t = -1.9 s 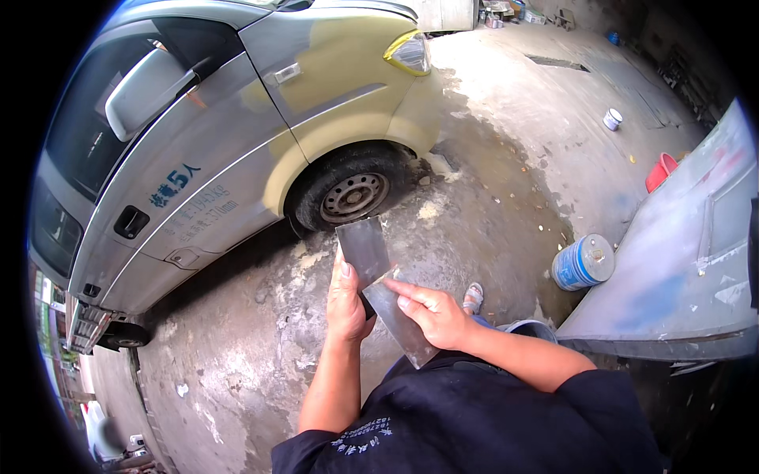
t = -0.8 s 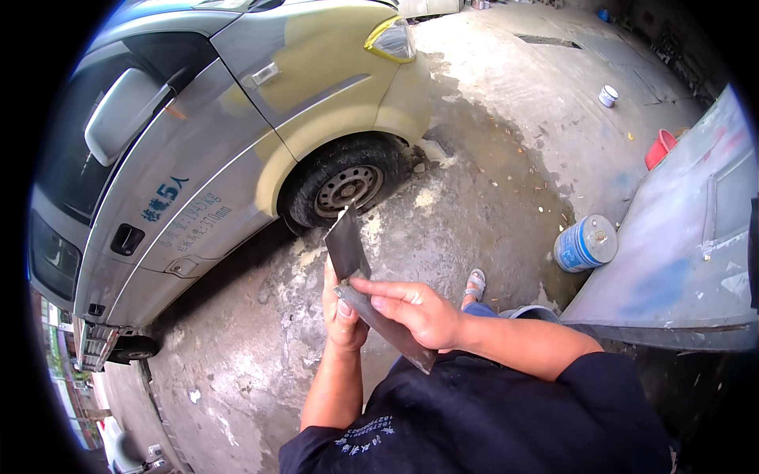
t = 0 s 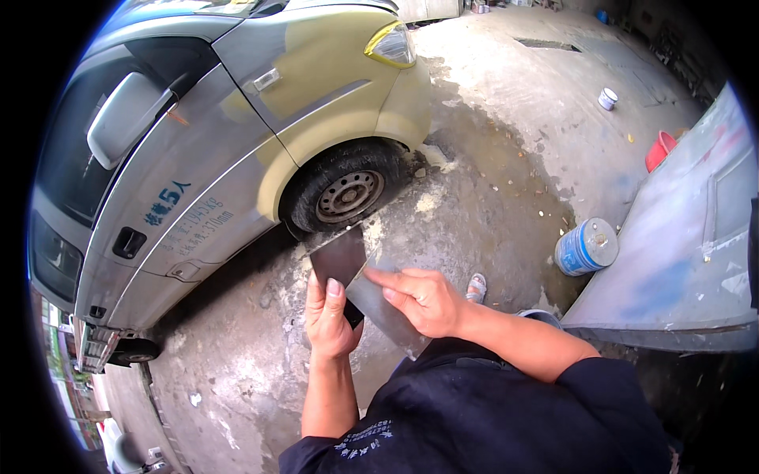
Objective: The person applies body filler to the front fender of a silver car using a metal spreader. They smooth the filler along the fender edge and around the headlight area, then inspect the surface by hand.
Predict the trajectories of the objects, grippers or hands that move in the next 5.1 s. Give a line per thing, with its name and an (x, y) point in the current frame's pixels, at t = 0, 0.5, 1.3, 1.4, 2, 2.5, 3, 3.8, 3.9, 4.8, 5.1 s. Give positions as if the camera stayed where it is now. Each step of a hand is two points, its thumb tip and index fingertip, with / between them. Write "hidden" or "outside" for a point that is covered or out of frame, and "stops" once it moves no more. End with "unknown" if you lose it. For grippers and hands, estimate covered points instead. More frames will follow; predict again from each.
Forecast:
dark metal spreader: (339, 268) (352, 291) (360, 299) (364, 302) (381, 320) (381, 314) (335, 281) (322, 265) (324, 261) (330, 253) (325, 252)
shiny silver metal spreader: (388, 312) (398, 279) (407, 296) (406, 300) (421, 242) (400, 279) (417, 304) (404, 318) (403, 310) (397, 312) (393, 320)
left hand: (331, 283)/(328, 251) (349, 295)/(352, 264) (350, 296)/(351, 268) (358, 298)/(356, 267) (372, 316)/(379, 297) (369, 307)/(373, 298) (321, 283)/(311, 260) (326, 287)/(297, 261) (329, 283)/(303, 258) (327, 276)/(313, 248) (322, 273)/(307, 246)
right hand: (388, 293)/(369, 270) (403, 278)/(378, 259) (411, 291)/(389, 275) (406, 294)/(384, 278) (424, 234)/(409, 216) (399, 287)/(406, 284) (410, 294)/(406, 285) (394, 292)/(375, 284) (393, 293)/(375, 284) (387, 291)/(369, 281) (382, 301)/(366, 291)

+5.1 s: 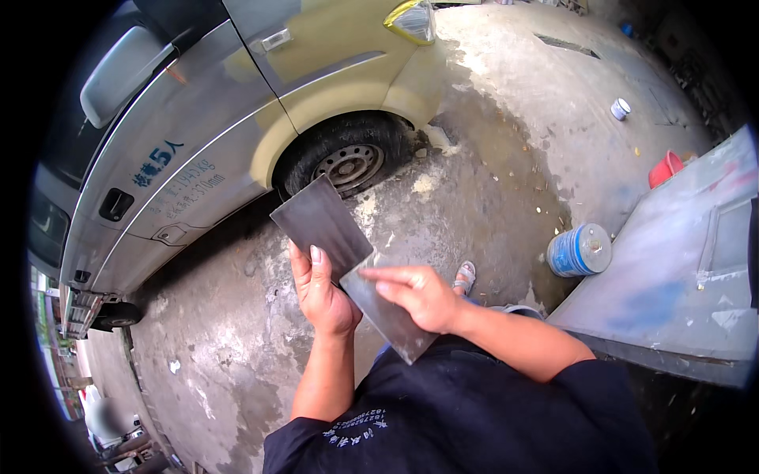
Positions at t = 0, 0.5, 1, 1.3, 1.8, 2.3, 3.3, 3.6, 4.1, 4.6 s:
dark metal spreader: (323, 229) (316, 235) (315, 231) (323, 229) (357, 251) (348, 275) (373, 286) (352, 285) (316, 267) (358, 250)
shiny silver metal spreader: (389, 308) (389, 304) (388, 314) (391, 301) (426, 214) (447, 227) (401, 248) (422, 229) (426, 246) (394, 314)
left hand: (318, 251)/(304, 220) (313, 258)/(297, 227) (309, 256)/(295, 226) (319, 252)/(305, 219) (341, 259)/(334, 224) (331, 271)/(343, 241) (349, 288)/(357, 261) (336, 283)/(342, 255) (312, 260)/(329, 226) (329, 245)/(369, 244)
right hand: (380, 287)/(363, 275) (380, 279)/(363, 267) (380, 286)/(361, 273) (382, 277)/(363, 266) (422, 192)/(402, 180) (444, 205)/(432, 181) (395, 255)/(416, 265) (419, 237)/(425, 235) (424, 247)/(426, 233) (382, 295)/(368, 290)

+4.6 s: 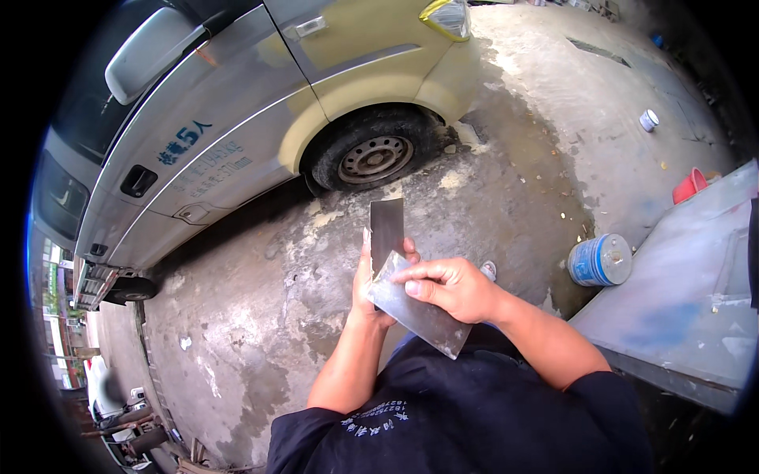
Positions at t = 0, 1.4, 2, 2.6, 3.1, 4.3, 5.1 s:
dark metal spreader: (388, 241) (395, 238) (389, 234) (372, 243) (387, 259) (400, 289) (397, 253)
shiny silver metal spreader: (419, 307) (470, 227) (425, 252) (449, 227) (419, 223) (434, 252) (441, 269)
left hand: (358, 234)/(399, 235) (393, 241)/(361, 207) (387, 239)/(353, 210) (336, 237)/(379, 212) (359, 249)/(389, 232) (389, 277)/(402, 278) (394, 252)/(382, 235)
right hand: (409, 288)/(395, 281) (470, 212)/(469, 212) (422, 258)/(428, 255) (451, 224)/(457, 212) (424, 222)/(431, 205) (434, 256)/(441, 252) (445, 273)/(429, 248)

